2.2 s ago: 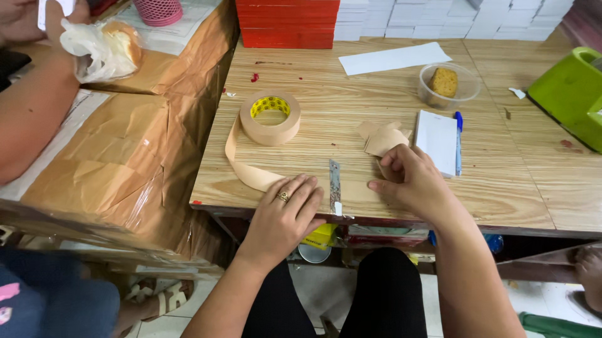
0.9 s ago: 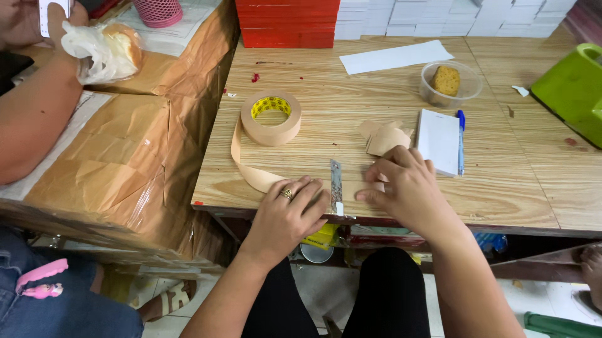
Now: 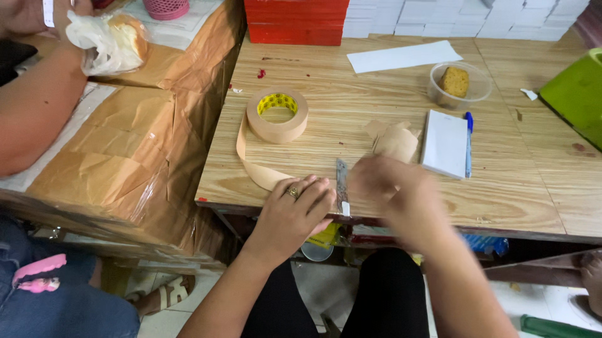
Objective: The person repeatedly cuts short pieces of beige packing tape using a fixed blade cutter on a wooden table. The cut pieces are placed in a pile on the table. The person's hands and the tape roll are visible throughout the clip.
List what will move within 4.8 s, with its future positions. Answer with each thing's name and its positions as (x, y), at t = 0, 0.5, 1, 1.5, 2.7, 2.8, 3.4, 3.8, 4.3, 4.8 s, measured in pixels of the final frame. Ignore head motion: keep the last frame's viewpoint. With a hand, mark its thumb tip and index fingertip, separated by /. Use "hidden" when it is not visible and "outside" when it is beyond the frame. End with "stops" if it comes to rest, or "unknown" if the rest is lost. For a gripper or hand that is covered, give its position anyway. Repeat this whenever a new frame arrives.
beige tape roll: (277, 114) (277, 114) (277, 114) (277, 114) (277, 114) (277, 114) (277, 114) (277, 114) (279, 139) (290, 111)
cut piece of beige tape: (362, 177) (394, 146) (394, 146) (394, 146) (394, 146) (394, 146) (394, 146) (394, 146) (394, 146) (397, 116)
cut piece of beige tape: hidden hidden hidden hidden hidden hidden (403, 166) (359, 149) (359, 149) (370, 124)
left hand: (335, 213)/(333, 192) (349, 226)/(352, 210) (331, 219)/(325, 200) (329, 213)/(332, 194) (329, 212)/(337, 193) (328, 213)/(338, 192) (327, 208)/(343, 193) (344, 237)/(331, 179) (291, 174)/(265, 173) (312, 174)/(287, 138)
right hand: (361, 187)/(356, 187) (389, 177)/(398, 162) (377, 188)/(385, 178) (378, 190)/(386, 182) (371, 201)/(377, 180) (369, 200)/(373, 184) (393, 165)/(401, 145) (370, 192)/(382, 174) (383, 185)/(390, 160) (371, 159)/(362, 143)

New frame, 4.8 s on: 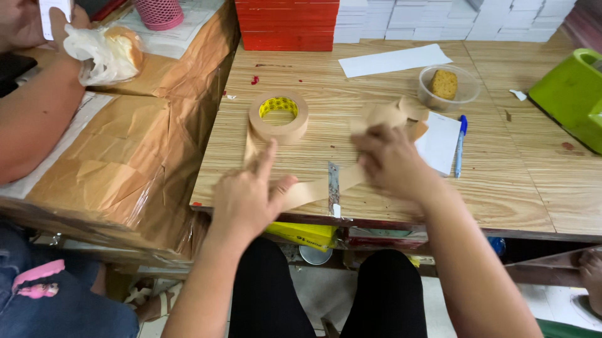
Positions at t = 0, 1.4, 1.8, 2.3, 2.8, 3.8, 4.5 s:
cut piece of beige tape: (384, 118) (388, 102) stops
cut piece of beige tape: (360, 127) (371, 116) stops
left hand: (302, 176)/(278, 142) (320, 211)/(327, 191) (319, 210)/(330, 191) (319, 210)/(330, 192) (318, 209)/(329, 194) (333, 211)/(349, 191) (318, 217)/(327, 195)
right hand: (362, 161)/(353, 146) (376, 192)/(379, 185) (376, 193)/(379, 187) (377, 194)/(380, 188) (361, 201)/(373, 193) (354, 192)/(363, 156) (378, 195)/(375, 162)

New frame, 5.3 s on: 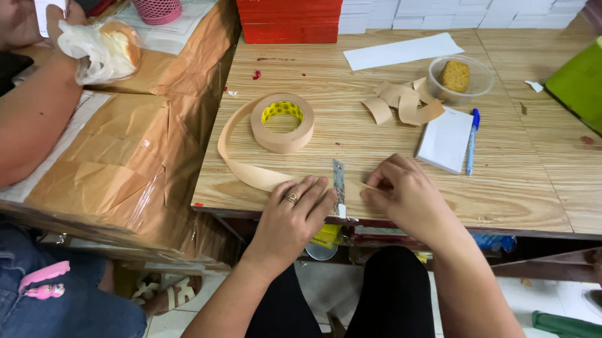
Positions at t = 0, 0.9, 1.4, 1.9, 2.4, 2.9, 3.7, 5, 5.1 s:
cut piece of beige tape: hidden hidden hidden hidden hidden (355, 191) (392, 141) stops
left hand: (326, 210)/(334, 193) (339, 215)/(349, 194) (328, 218)/(333, 191) (328, 217)/(334, 192) (327, 214)/(334, 191) (327, 214)/(334, 191) (326, 214)/(330, 196) (325, 207)/(331, 194) (325, 209)/(331, 195)
right hand: (364, 195)/(373, 187) (365, 189)/(369, 163) (383, 190)/(384, 167) (384, 189)/(384, 168) (371, 198)/(376, 182) (359, 206)/(348, 191) (387, 187)/(394, 164) (367, 197)/(372, 190) (363, 192)/(370, 184)

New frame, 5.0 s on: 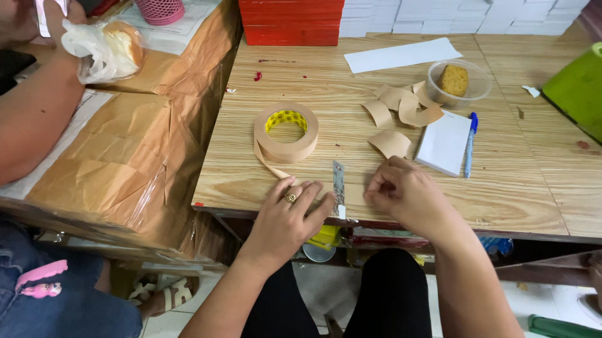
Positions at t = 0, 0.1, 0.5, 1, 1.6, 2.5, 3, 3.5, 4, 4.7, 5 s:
beige tape roll: (286, 131) (286, 131) (286, 131) (286, 131) (286, 131) (290, 129) (272, 117) stops
cut piece of beige tape: hidden hidden (345, 191) (370, 151) (382, 148) stops
left hand: (325, 208)/(331, 195) (325, 209)/(331, 196) (322, 208)/(330, 194) (322, 210)/(333, 194) (288, 166)/(270, 162) (307, 159)/(310, 132) (291, 153)/(279, 115) (211, 178)/(208, 180) (331, 240)/(326, 185) (317, 209)/(328, 193) (315, 209)/(332, 194)
right hand: (366, 198)/(372, 191) (363, 193)/(370, 185) (346, 201)/(348, 189) (388, 157)/(396, 127) (360, 194)/(369, 166) (361, 195)/(371, 168) (361, 197)/(371, 169) (360, 196)/(371, 169) (363, 198)/(365, 174) (378, 191)/(381, 170) (378, 190)/(382, 170)

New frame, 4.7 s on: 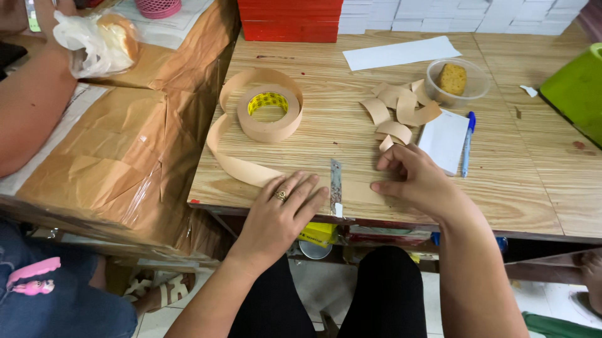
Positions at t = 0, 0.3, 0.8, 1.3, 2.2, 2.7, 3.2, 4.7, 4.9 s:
cut piece of beige tape: hidden hidden hidden (340, 196) (405, 135) stops
left hand: (315, 207)/(326, 191) (313, 207)/(330, 192) (314, 207)/(329, 194) (315, 206)/(329, 193) (315, 207)/(333, 194) (311, 209)/(329, 193) (308, 210)/(332, 193) (314, 209)/(331, 196) (320, 209)/(340, 197)
right hand: (376, 189)/(380, 168) (376, 189)/(380, 168) (366, 194)/(371, 178) (345, 208)/(341, 202) (365, 189)/(376, 165) (377, 194)/(383, 170) (377, 195)/(383, 172) (392, 151)/(395, 129) (365, 174)/(371, 146)

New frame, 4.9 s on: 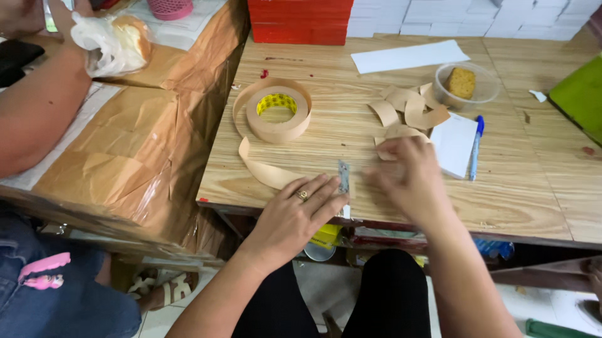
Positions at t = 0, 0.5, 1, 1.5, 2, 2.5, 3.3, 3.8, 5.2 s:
cut piece of beige tape: hidden hidden hidden hidden (369, 193) (393, 146) stops
left hand: (328, 209)/(347, 198) (321, 208)/(347, 194) (322, 210)/(338, 193) (324, 211)/(338, 196) (323, 210)/(338, 194) (325, 211)/(343, 193) (320, 215)/(335, 196) stops
right hand: (372, 175)/(379, 148) (357, 187)/(371, 157) (383, 192)/(385, 158) (388, 178)/(392, 158) (370, 198)/(382, 184) (375, 169)/(387, 141) (390, 197)/(392, 167) (390, 199)/(392, 169) (366, 203)/(370, 185)

